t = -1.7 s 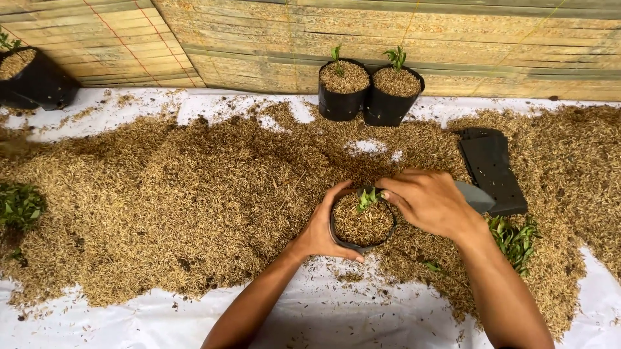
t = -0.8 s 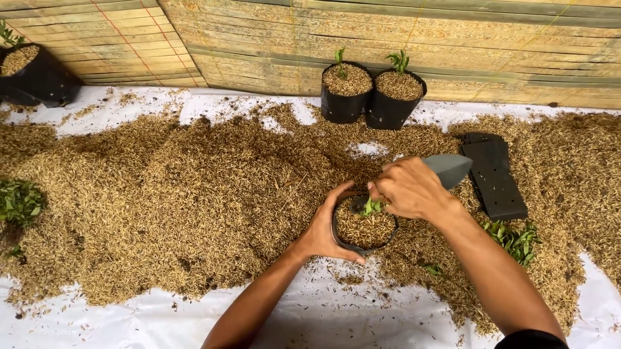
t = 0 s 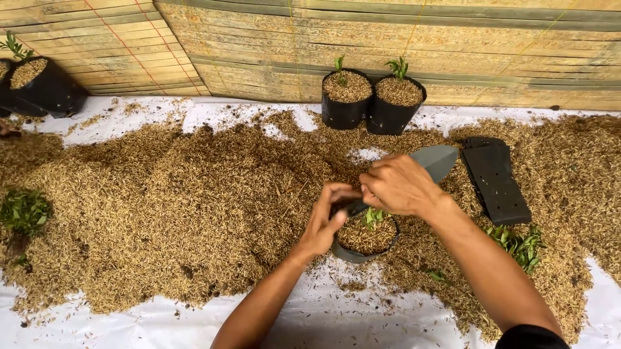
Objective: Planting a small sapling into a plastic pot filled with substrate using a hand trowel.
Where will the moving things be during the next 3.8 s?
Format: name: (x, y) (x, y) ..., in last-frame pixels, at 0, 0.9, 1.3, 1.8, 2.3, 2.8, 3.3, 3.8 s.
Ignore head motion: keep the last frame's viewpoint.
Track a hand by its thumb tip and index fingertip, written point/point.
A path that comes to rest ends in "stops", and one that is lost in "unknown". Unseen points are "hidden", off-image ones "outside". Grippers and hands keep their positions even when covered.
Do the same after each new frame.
gray hand trowel with black handle: (412, 169) (421, 163) (408, 171) (386, 174) (383, 172) (392, 164) (445, 172) (428, 169)
left hand: (347, 216)/(355, 189) (346, 182)/(376, 185) (323, 214)/(360, 187) (327, 220)/(359, 188) (350, 261)/(355, 187) (325, 215)/(365, 183) (335, 183)/(387, 189) (340, 184)/(388, 194)
right hand: (361, 191)/(381, 195) (419, 151)/(425, 152) (398, 169)/(404, 170) (377, 170)/(380, 161) (372, 173)/(372, 157) (381, 160)/(386, 149) (441, 166)/(446, 161) (420, 160)/(425, 164)

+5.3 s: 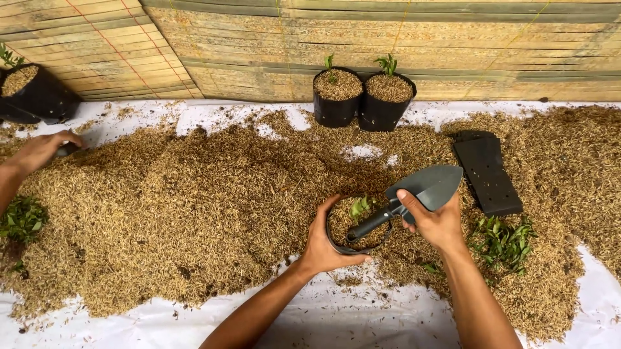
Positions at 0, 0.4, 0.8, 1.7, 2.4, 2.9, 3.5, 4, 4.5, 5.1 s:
gray hand trowel with black handle: (408, 199) (421, 192) (440, 181) (400, 204) (431, 220) (446, 156) (405, 156) (381, 131) (326, 125) (330, 131)
right hand: (400, 188)/(403, 204) (416, 180)/(420, 191) (432, 168)/(435, 179) (398, 191)/(397, 207) (422, 224)/(422, 214) (450, 165)/(447, 158) (423, 163)/(418, 160) (393, 138)/(379, 129) (334, 135)/(325, 123) (342, 134)/(331, 133)

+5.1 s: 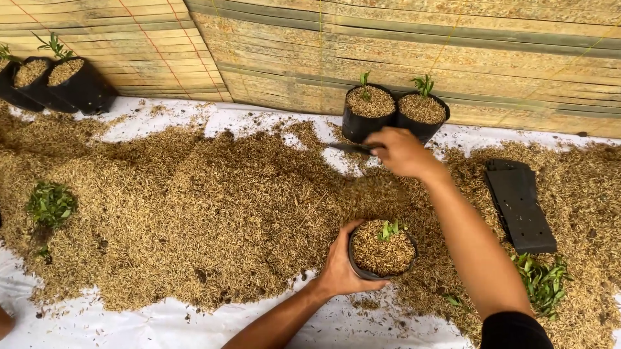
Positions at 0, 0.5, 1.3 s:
gray hand trowel with black handle: (363, 148) (319, 136) (398, 145)
right hand: (375, 153)/(363, 150) (335, 145)/(326, 139) (424, 162)/(401, 145)

